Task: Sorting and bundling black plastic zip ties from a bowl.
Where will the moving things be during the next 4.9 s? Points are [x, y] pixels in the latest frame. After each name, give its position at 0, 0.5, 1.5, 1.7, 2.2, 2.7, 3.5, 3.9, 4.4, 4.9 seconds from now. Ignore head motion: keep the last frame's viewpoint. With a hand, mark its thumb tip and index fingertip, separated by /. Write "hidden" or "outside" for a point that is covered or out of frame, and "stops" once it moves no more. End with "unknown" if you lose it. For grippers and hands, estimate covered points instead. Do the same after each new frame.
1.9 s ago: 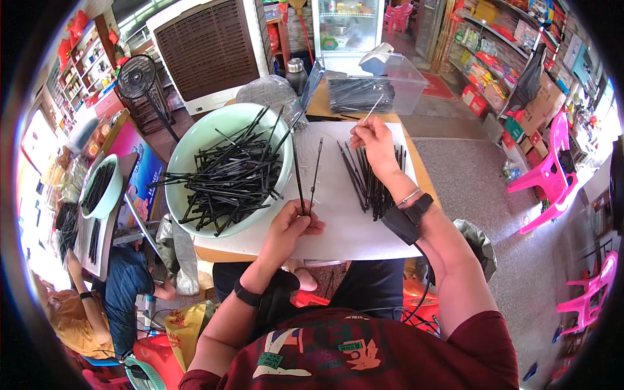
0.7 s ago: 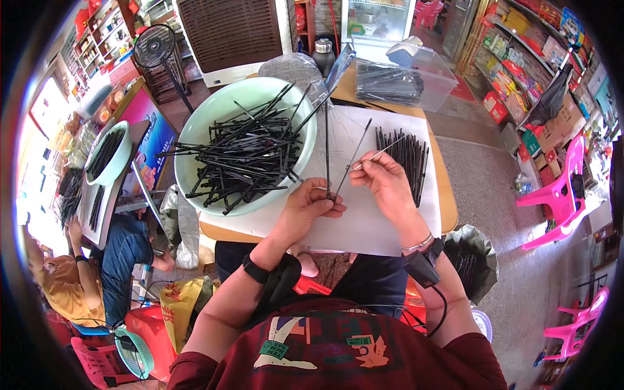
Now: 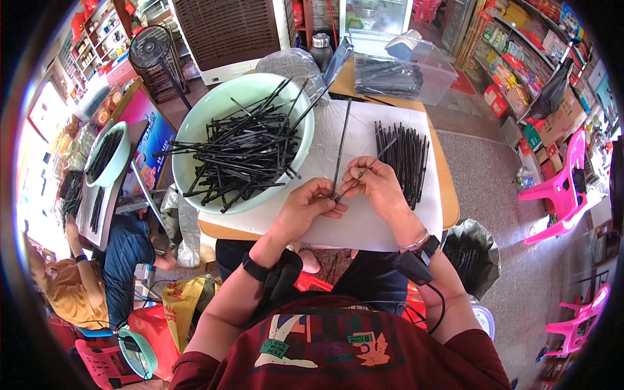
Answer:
black hinged rib: [344, 177] [350, 191] [334, 198] [327, 202] [334, 196] [343, 199] [398, 149] hidden hidden hidden
black hinged rib: hidden hidden hidden hidden hidden hidden hidden [299, 119] [302, 132] [299, 146]
thin metal wire: [359, 175] [356, 179] [346, 182] [376, 151] [371, 169] [367, 162] hidden hidden hidden hidden
left hand: [331, 202]/[337, 190] [334, 210]/[342, 199] [333, 202]/[332, 199] [325, 191]/[323, 191] [337, 196]/[338, 194] [348, 195]/[350, 191] [350, 204]/[351, 191] [327, 202]/[329, 196] [327, 202]/[330, 198] [321, 182]/[336, 161]
right hand: [355, 169]/[350, 167] [350, 176]/[345, 176] [354, 179]/[349, 169] [354, 197]/[345, 176] [358, 186]/[352, 179] [358, 180]/[355, 180] [396, 144]/[402, 136] [314, 128]/[309, 119] [334, 110]/[333, 110] [338, 150]/[333, 145]

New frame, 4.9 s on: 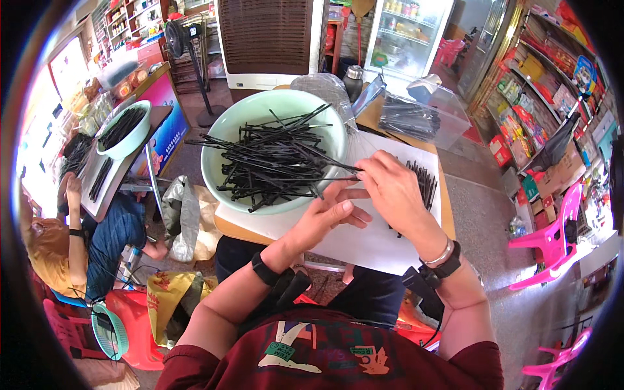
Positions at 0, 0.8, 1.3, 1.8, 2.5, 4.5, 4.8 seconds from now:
black hinged rib: [333, 166] [320, 195] [367, 197] [356, 183] [352, 186] [358, 191] [358, 196]
thin metal wire: hidden hidden hidden hidden hidden [394, 176] [376, 189]
left hand: [349, 201]/[360, 185] [350, 212]/[359, 206] [369, 212]/[378, 210] [348, 219]/[351, 218] [344, 221]/[348, 212] [348, 220]/[356, 206] [348, 219]/[354, 204]
right hand: [366, 176]/[363, 171] [336, 181]/[337, 178] [381, 221]/[384, 216] [372, 179]/[371, 182] [392, 198]/[391, 199] [397, 175]/[393, 173] [387, 184]/[382, 182]

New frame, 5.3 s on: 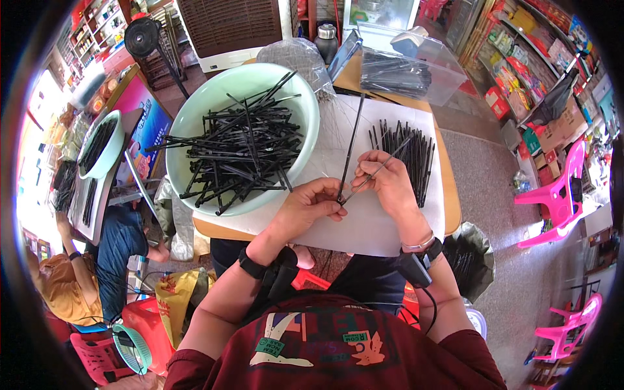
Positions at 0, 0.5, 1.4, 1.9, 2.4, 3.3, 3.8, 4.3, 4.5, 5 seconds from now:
black hinged rib: [351, 175] [356, 197] [352, 189] [332, 193] [341, 191] [353, 182] [401, 139] hidden hidden hidden
black hinged rib: hidden hidden hidden hidden hidden hidden hidden hidden [254, 115] [339, 169]
thin metal wire: [366, 178] [375, 173] [365, 181] [365, 159] [375, 163] [383, 156] hidden hidden hidden hidden
left hand: [337, 205]/[343, 189] [340, 214]/[347, 203] [339, 209]/[344, 194] [337, 198]/[331, 195] [344, 198]/[344, 193] [356, 199]/[358, 190] [372, 211]/[371, 197] [344, 203]/[349, 196] [346, 200]/[351, 194] [345, 188]/[358, 186]
right hand: [365, 162]/[360, 161] [372, 158]/[368, 158] [366, 162]/[361, 163] [364, 176]/[357, 162] [359, 188]/[353, 178] [367, 179]/[369, 182] [387, 161]/[396, 146] [282, 134]/[289, 120] [264, 137]/[266, 113] [351, 179]/[353, 166]

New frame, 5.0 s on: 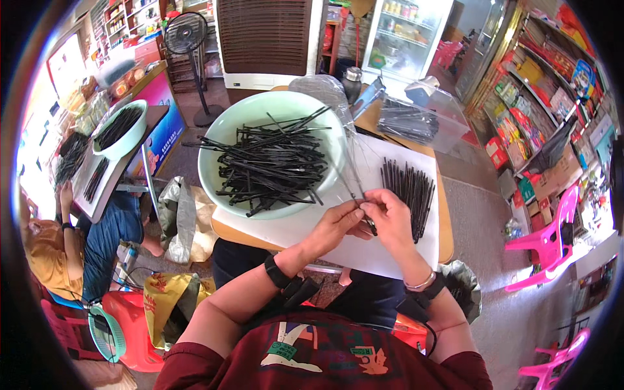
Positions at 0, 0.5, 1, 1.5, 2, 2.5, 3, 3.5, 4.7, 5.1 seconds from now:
black hinged rib: [356, 195] [362, 198] [345, 200] [345, 198] [354, 198] [353, 198] [355, 206] [361, 212] [347, 214] [351, 222]
thin metal wire: hidden hidden hidden [398, 225] [376, 192] [393, 188] [377, 199] [371, 212] [376, 190] [384, 189]
left hand: [360, 211]/[370, 211] [356, 232]/[358, 225] [343, 230]/[348, 214] [343, 228]/[349, 215] [347, 232]/[354, 216] [345, 229]/[349, 214] [345, 230]/[350, 216] [347, 232]/[352, 219] [346, 229]/[344, 225] [352, 226]/[351, 224]
right hand: [365, 205]/[368, 194] [364, 206]/[363, 205] [364, 196]/[366, 195] [396, 219]/[386, 218] [381, 190]/[376, 188] [387, 193]/[383, 190] [382, 197]/[376, 195] [373, 200]/[368, 200] [370, 209]/[367, 199] [367, 217]/[365, 206]

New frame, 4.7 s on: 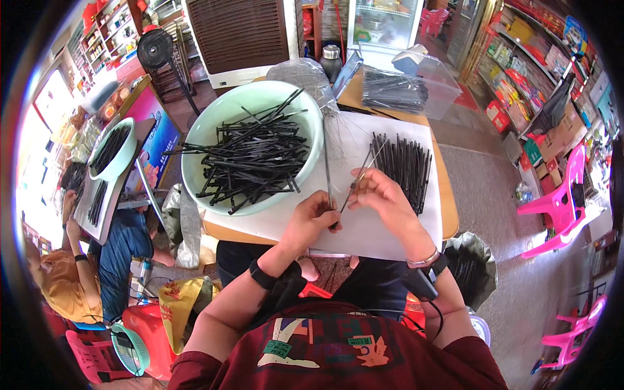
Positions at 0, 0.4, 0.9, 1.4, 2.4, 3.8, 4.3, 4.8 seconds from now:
black hinged rib: [337, 198] [343, 206] [350, 203] [357, 192] hidden hidden hidden hidden
bundle of black ribs: [403, 169] [403, 169] [403, 169] [403, 169] [408, 171] [425, 171] [428, 170] [431, 162]
left hand: [339, 214]/[336, 210] [345, 210]/[344, 208] [356, 210]/[358, 205] [366, 206]/[362, 194] [414, 177]/[402, 166] [422, 206]/[420, 177] [421, 203]/[421, 170] [418, 201]/[419, 167]
right hand: [360, 190]/[356, 180] [359, 199]/[356, 187] [367, 195]/[361, 190] [373, 182]/[371, 184] [399, 151]/[403, 166] [412, 174]/[415, 141] [412, 181]/[423, 141] [410, 160]/[421, 139]

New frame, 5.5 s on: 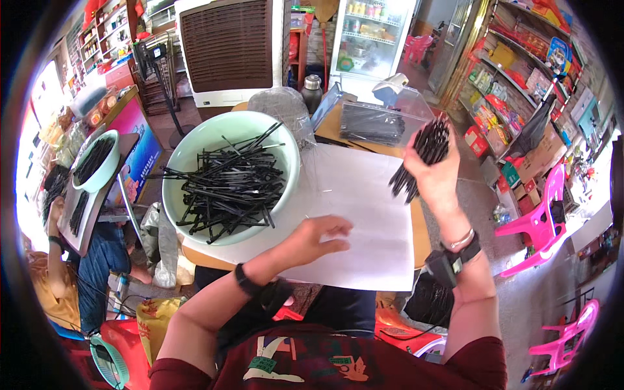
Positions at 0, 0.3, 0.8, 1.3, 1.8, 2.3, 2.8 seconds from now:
bundle of black ribs: [422, 156] [391, 62] [363, 89] [371, 106] stops
left hand: [346, 246]/[348, 222] [296, 255]/[300, 242] [287, 262]/[290, 250] [286, 262]/[290, 249] [280, 263]/[286, 253] [283, 264]/[287, 255] [287, 257]/[292, 249]
right hand: [403, 148]/[418, 132] [386, 74]/[395, 49] [362, 99]/[356, 85] [383, 85]/[386, 87] [397, 97]/[398, 102] [388, 92]/[384, 103] [399, 80]/[400, 89]

